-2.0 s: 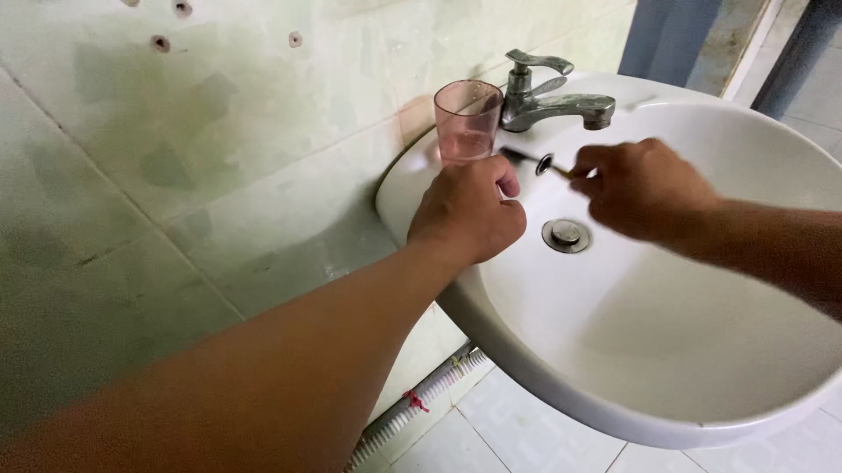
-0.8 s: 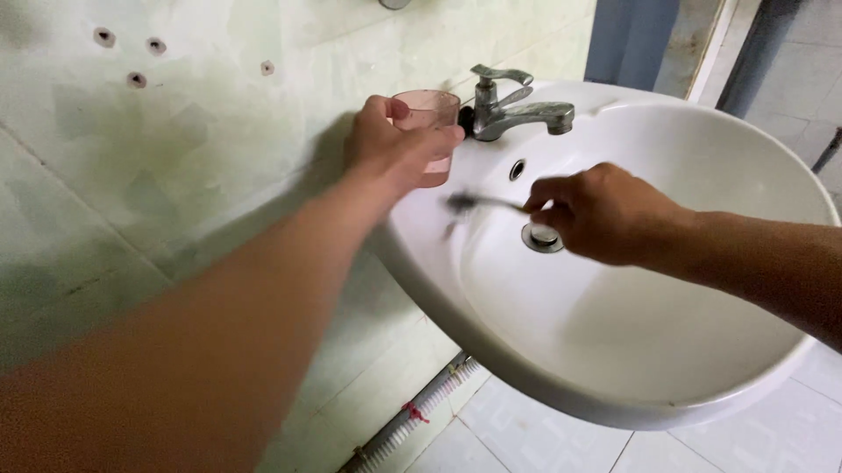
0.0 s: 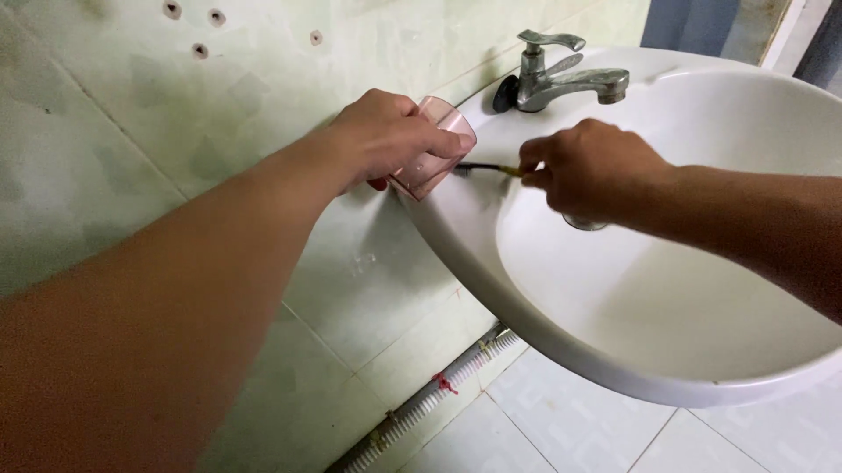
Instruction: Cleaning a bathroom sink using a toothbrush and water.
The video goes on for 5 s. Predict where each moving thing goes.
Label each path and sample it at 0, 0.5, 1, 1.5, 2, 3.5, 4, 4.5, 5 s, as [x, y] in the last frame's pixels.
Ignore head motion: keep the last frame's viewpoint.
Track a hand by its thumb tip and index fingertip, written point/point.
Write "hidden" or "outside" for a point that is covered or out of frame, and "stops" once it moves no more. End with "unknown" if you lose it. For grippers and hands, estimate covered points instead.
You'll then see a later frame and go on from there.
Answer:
translucent pink plastic cup: [433, 148] [442, 153] [433, 140] [431, 123] [434, 130] [478, 130] [498, 122] stops
black and yellow toothbrush: [524, 173] [571, 152] [569, 150] [586, 144] [571, 133] [716, 78] [630, 64] [625, 61] [617, 67]
left hand: [466, 148]/[430, 145] [480, 150]/[436, 161] [461, 128]/[433, 143] [448, 113]/[421, 99] [450, 119]/[425, 109] [505, 125]/[454, 108] [525, 120]/[471, 106] stops
right hand: [531, 181]/[534, 178] [567, 166]/[574, 166] [574, 166]/[575, 160] [585, 157]/[589, 152] [568, 144]/[569, 146] [728, 89]/[722, 96] [646, 64]/[644, 60] [650, 54]/[641, 53] [639, 71]/[628, 70]

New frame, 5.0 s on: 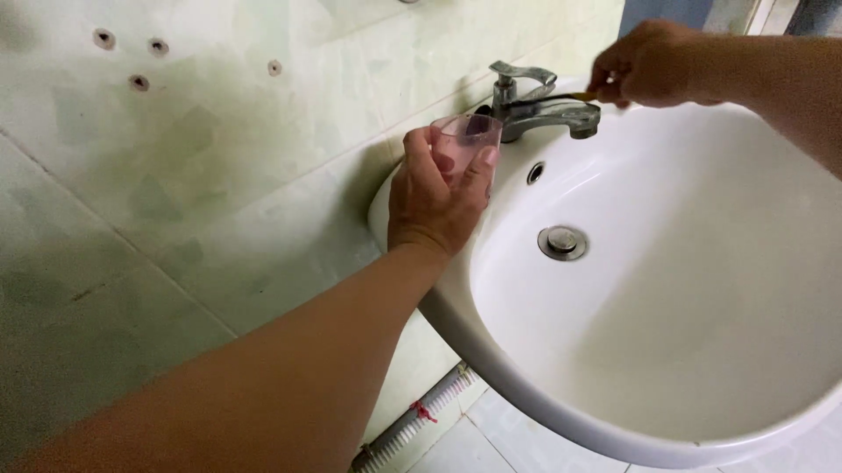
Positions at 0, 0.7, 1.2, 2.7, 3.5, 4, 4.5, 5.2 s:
black and yellow toothbrush: [588, 96] [636, 99] [606, 105] [596, 95] [659, 93] [667, 86] [688, 78] [581, 86]
left hand: [495, 153]/[440, 138] [490, 174]/[409, 116] [494, 179]/[410, 119] [491, 174]/[428, 129] stops
right hand: [609, 101]/[599, 99] [665, 97]/[649, 100] [622, 105]/[614, 108] [605, 98]/[605, 95] [682, 90]/[680, 96] [678, 83]/[683, 91] [697, 79]/[701, 75] [668, 78]/[668, 68]

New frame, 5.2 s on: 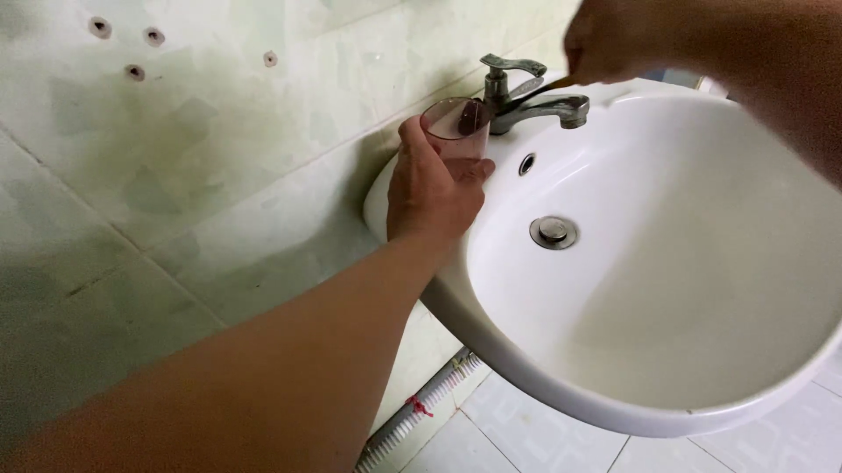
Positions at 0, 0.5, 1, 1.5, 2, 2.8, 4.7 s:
black and yellow toothbrush: [572, 80] [559, 83] [560, 73] [555, 87] [565, 87] [612, 70] hidden
right hand: [656, 73]/[655, 64] [563, 88]/[574, 74] [562, 77]/[570, 71] [567, 85]/[574, 83] [580, 85]/[579, 80] [623, 71]/[620, 67] unknown

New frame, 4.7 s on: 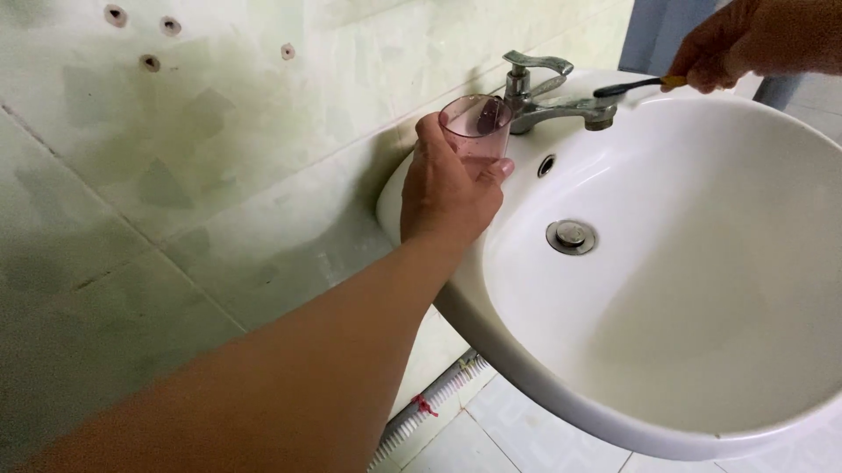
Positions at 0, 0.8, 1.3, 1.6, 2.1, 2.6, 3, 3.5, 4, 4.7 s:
black and yellow toothbrush: hidden [681, 178] [673, 145] [690, 149] [661, 158] [668, 170] [672, 141] [666, 154] [702, 146] [631, 126]
left hand: [510, 164]/[449, 121] [508, 164]/[446, 120] [508, 167]/[445, 122] [504, 171]/[441, 124] [503, 181]/[437, 127] [504, 184]/[443, 138] [507, 181]/[444, 135] [508, 178]/[444, 131] [509, 177]/[451, 136] [506, 174]/[447, 139]

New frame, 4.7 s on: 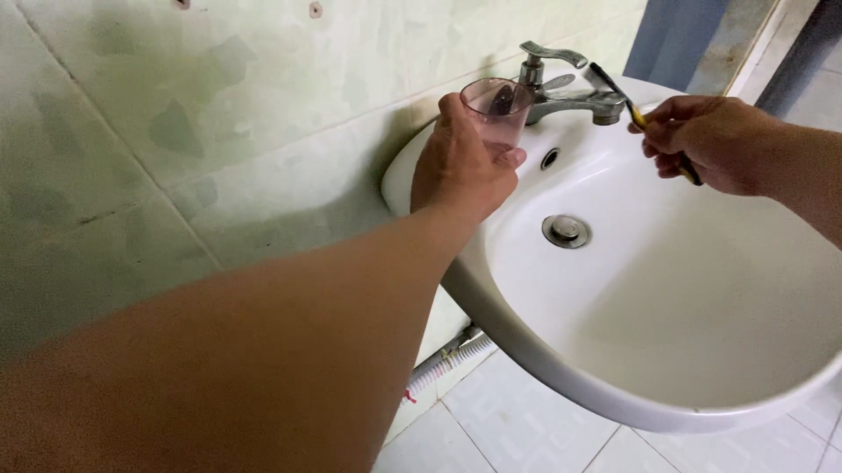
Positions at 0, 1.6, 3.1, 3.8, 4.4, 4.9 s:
black and yellow toothbrush: [641, 121] [690, 95] [606, 134] [594, 150] [665, 117] [650, 128]
right hand: [645, 126]/[639, 138] [729, 118]/[739, 113] [600, 140]/[618, 141] [595, 158]/[609, 163] [664, 113]/[684, 128] [658, 133]/[676, 133]

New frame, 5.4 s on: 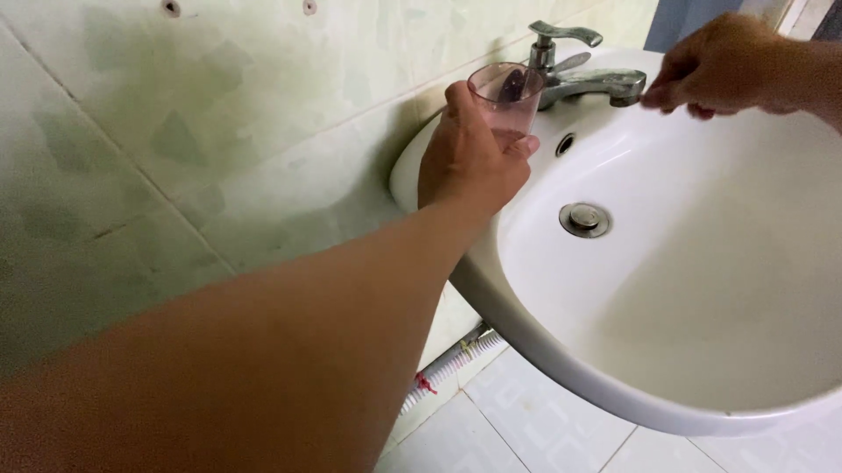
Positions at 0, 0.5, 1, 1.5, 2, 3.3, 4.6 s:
translucent pink plastic cup: [504, 104] [502, 105] [502, 105] [501, 105] [502, 107] [495, 103] [583, 214]
black and yellow toothbrush: [645, 100] [648, 91] [647, 84] [641, 92] [614, 150] [643, 232] [664, 217]
left hand: [533, 140]/[473, 97] [529, 141]/[472, 99] [529, 142]/[472, 98] [529, 143]/[472, 101] [532, 143]/[474, 102] [510, 150]/[463, 81] [580, 258]/[568, 176]
right hand: [650, 100]/[670, 97] [644, 94]/[664, 89] [645, 90]/[660, 83] [633, 101]/[655, 97] [622, 154]/[642, 155] [641, 218]/[659, 228] [677, 233]/[675, 224]

